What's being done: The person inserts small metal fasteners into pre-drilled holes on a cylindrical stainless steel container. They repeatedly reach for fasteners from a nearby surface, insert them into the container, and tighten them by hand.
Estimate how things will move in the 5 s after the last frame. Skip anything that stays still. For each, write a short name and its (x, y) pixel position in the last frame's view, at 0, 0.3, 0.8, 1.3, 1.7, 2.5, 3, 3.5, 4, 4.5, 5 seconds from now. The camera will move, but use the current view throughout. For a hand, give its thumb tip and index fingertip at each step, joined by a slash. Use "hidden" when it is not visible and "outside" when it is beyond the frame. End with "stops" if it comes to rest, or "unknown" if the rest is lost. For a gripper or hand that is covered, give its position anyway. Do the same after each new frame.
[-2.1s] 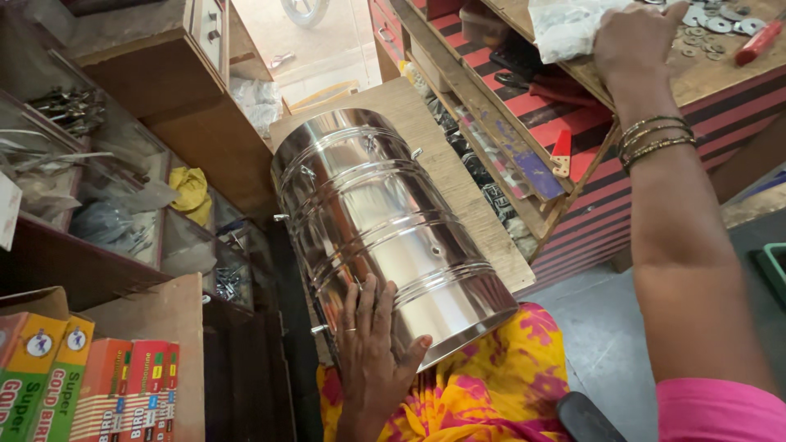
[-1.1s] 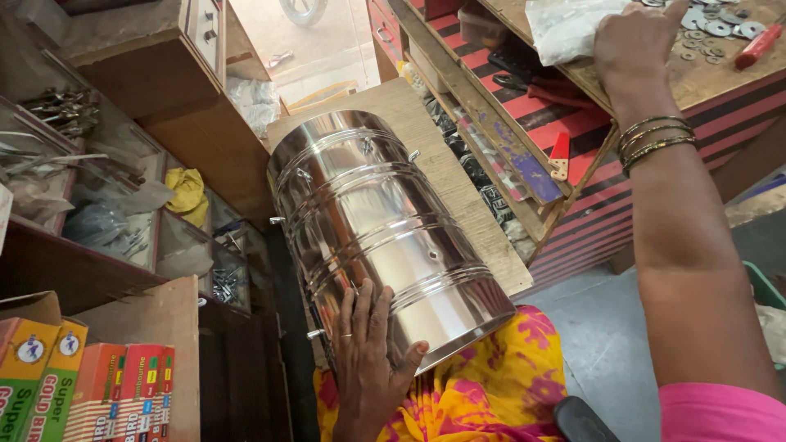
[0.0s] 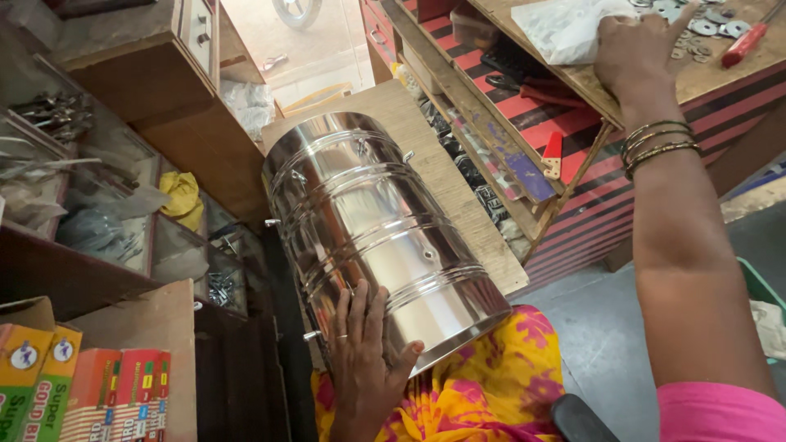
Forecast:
stainless steel cylindrical container: (379, 237) (381, 237) (380, 239) (379, 240) (379, 242) (373, 252) (373, 253) (373, 253) (374, 253) (372, 253) (352, 247)
small metal peg fastener: hidden hidden hidden hidden hidden hidden hidden hidden hidden (423, 235) (376, 291)
left hand: (419, 342)/(378, 290) (419, 344)/(378, 292) (417, 342)/(378, 291) (416, 341)/(376, 290) (415, 340)/(377, 290) (414, 340)/(376, 292) (416, 342)/(376, 293) (417, 341)/(378, 294) (417, 340)/(378, 292) (403, 320)/(364, 272) (383, 297)/(375, 285)
right hand: (613, 36)/(613, 36) (612, 39)/(611, 38) (615, 42)/(608, 53) (610, 43)/(602, 46) (619, 62)/(600, 58) (580, 80)/(601, 62) (575, 73)/(592, 56) (593, 62)/(594, 61) (599, 58)/(602, 50) (442, 230)/(435, 219) (390, 288)/(387, 284)

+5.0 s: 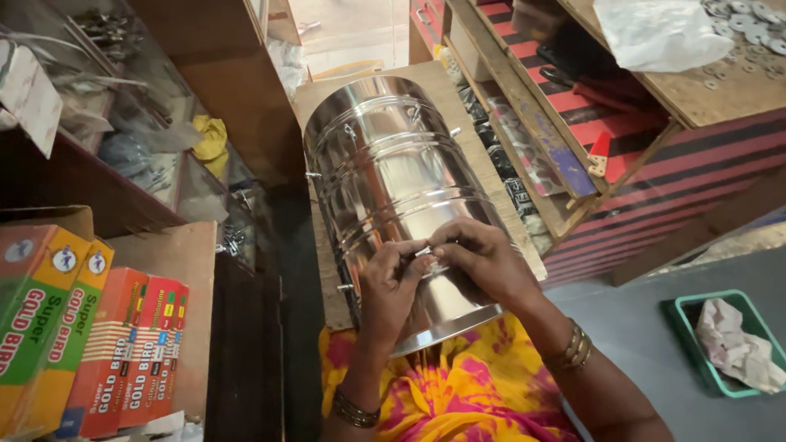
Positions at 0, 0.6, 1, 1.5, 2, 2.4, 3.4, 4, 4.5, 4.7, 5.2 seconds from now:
left hand: (430, 259)/(422, 246) (417, 260)/(415, 250) (418, 256)/(415, 252) (420, 255)/(415, 251) (418, 251)/(413, 247) stops
right hand: (438, 251)/(434, 247) (437, 254)/(435, 248) (438, 257)/(436, 249) (437, 254)/(435, 245) (439, 250)/(428, 234) (443, 244)/(433, 232) (439, 245)/(431, 236) (443, 242)/(434, 237) (438, 246)/(430, 240) (444, 253)/(434, 231) (436, 247)/(424, 237)

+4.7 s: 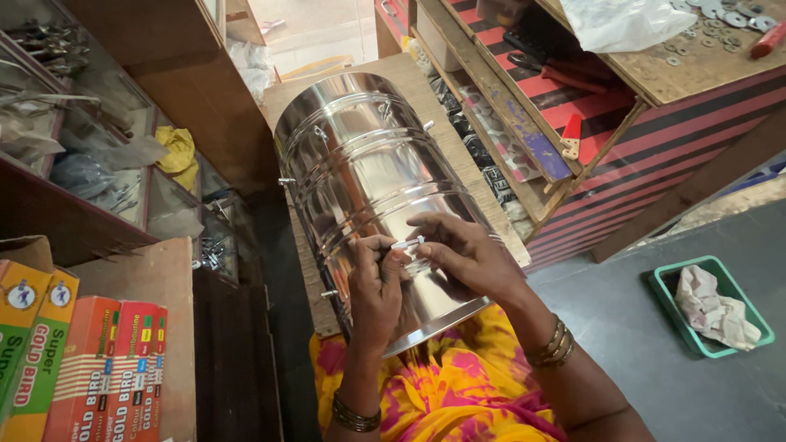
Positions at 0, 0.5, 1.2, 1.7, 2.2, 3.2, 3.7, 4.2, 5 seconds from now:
small metal peg fastener: (402, 244) (400, 246) (400, 248) (398, 249) (397, 248) (397, 248) (396, 247) (383, 241) (329, 259)
small metal screw: (418, 241) (413, 243) (418, 245) (415, 247) (411, 249) (412, 248) (415, 247) (436, 228) hidden
left hand: (398, 249)/(393, 245) (397, 250)/(391, 247) (398, 250)/(392, 248) (397, 252)/(393, 248) (394, 252)/(392, 249) (395, 251)/(393, 248) (394, 250)/(392, 247) (379, 246)/(382, 244) (319, 263)/(310, 259)
right hand: (428, 250)/(416, 229) (420, 245)/(407, 235) (422, 252)/(415, 242) (419, 252)/(412, 244) (416, 249)/(408, 241) (416, 249)/(407, 237) (420, 255)/(418, 245) (432, 232)/(438, 220) (440, 211)/(445, 200)

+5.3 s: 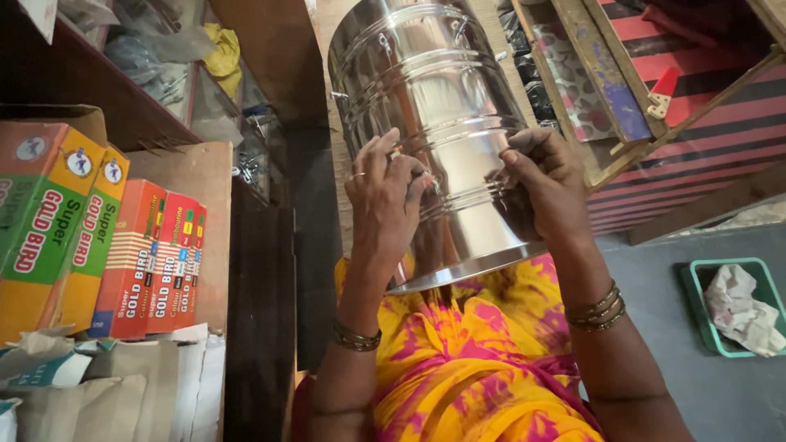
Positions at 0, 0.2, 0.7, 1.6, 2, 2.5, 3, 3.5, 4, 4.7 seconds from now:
right hand: (509, 156)/(517, 143) (507, 157)/(514, 144) (506, 161)/(510, 148) (478, 199)/(462, 189) (476, 196)/(463, 188) (463, 199)/(450, 190) stops

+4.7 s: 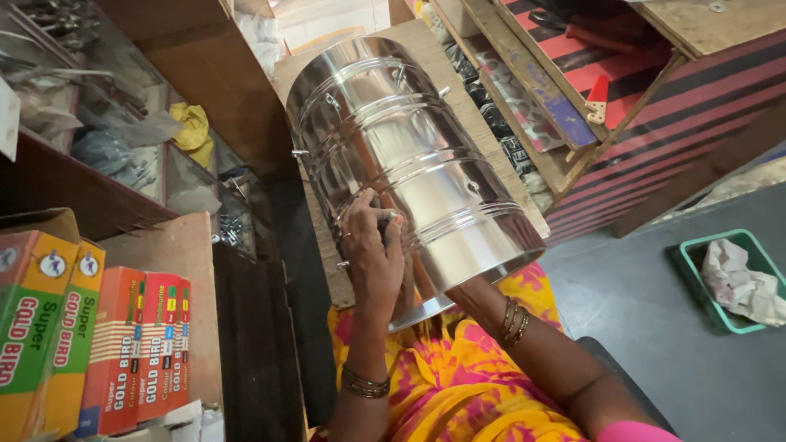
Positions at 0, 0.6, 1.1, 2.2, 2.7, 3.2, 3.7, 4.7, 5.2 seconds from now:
right hand: (436, 234)/(422, 226) (441, 233)/(425, 226) (440, 232)/(423, 226) (448, 233)/(428, 226) (427, 255)/(414, 243) (431, 246)/(418, 239) (415, 263)/(411, 256) (434, 242)/(419, 230) unknown

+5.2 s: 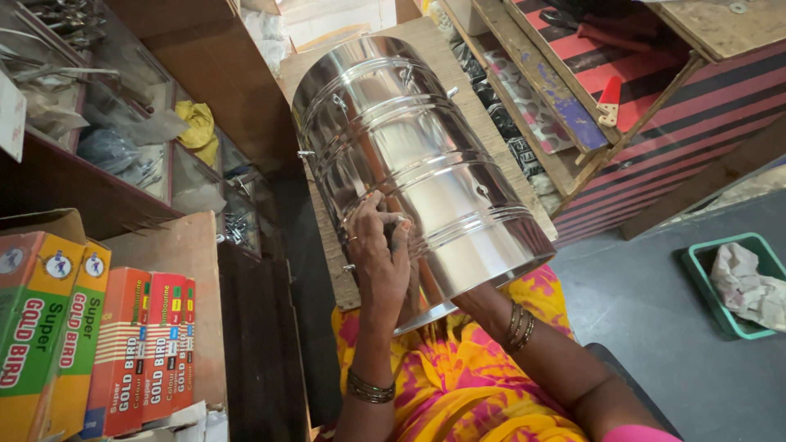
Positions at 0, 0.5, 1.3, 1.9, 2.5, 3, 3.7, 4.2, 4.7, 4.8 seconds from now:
left hand: (407, 222)/(396, 219) (406, 222)/(396, 219) (406, 222)/(396, 219) (404, 221)/(396, 218) (404, 221)/(394, 217) (404, 220)/(395, 217) (406, 223)/(390, 204) (392, 255)/(367, 218) (386, 313)/(357, 285) (382, 322)/(362, 298)

